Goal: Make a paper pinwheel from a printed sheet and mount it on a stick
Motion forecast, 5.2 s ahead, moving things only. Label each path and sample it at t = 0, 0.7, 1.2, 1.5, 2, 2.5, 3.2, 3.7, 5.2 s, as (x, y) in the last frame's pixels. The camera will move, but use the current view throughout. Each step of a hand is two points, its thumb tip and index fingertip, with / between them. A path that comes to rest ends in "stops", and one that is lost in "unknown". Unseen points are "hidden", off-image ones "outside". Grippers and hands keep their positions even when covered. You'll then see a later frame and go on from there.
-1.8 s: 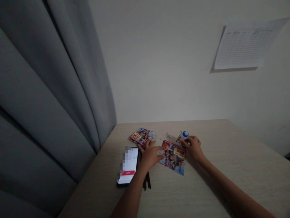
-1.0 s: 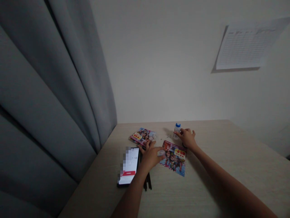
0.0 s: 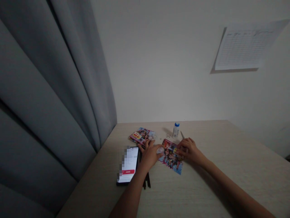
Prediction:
left hand: (162, 153)/(162, 146) (163, 155)/(162, 147) (164, 157)/(162, 147) (164, 157)/(162, 147) (164, 155)/(162, 145) (164, 156)/(166, 146) (167, 158)/(170, 150) (168, 158)/(171, 152) (167, 158)/(172, 153)
right hand: (177, 152)/(178, 150) (180, 166)/(178, 160) (180, 165)/(176, 160) (182, 161)/(176, 158) (178, 158)/(177, 159) (176, 154)/(177, 152) (176, 154)/(173, 153) stops

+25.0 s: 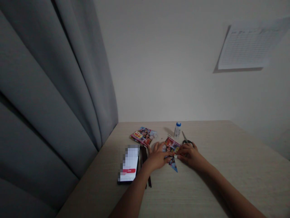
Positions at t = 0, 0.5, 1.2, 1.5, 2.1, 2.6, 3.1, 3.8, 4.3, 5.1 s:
colorful printed paper square with diagonal cuts: (171, 151) (171, 152) (174, 160) (173, 160) (172, 156) stops
left hand: (171, 160)/(174, 154) (170, 160)/(168, 147) (167, 163)/(168, 152) (165, 159)/(166, 149) (165, 150)/(164, 149) (169, 155)/(167, 149) (167, 156)/(165, 149) (169, 152)/(165, 148) stops
right hand: (178, 157)/(176, 156) (177, 157)/(176, 157) (179, 154)/(175, 153) (180, 155)/(175, 153) (180, 156)/(177, 154) (178, 157)/(174, 153) (177, 158)/(171, 153) (177, 159)/(171, 153) (177, 158)/(171, 153) (183, 142)/(178, 136)

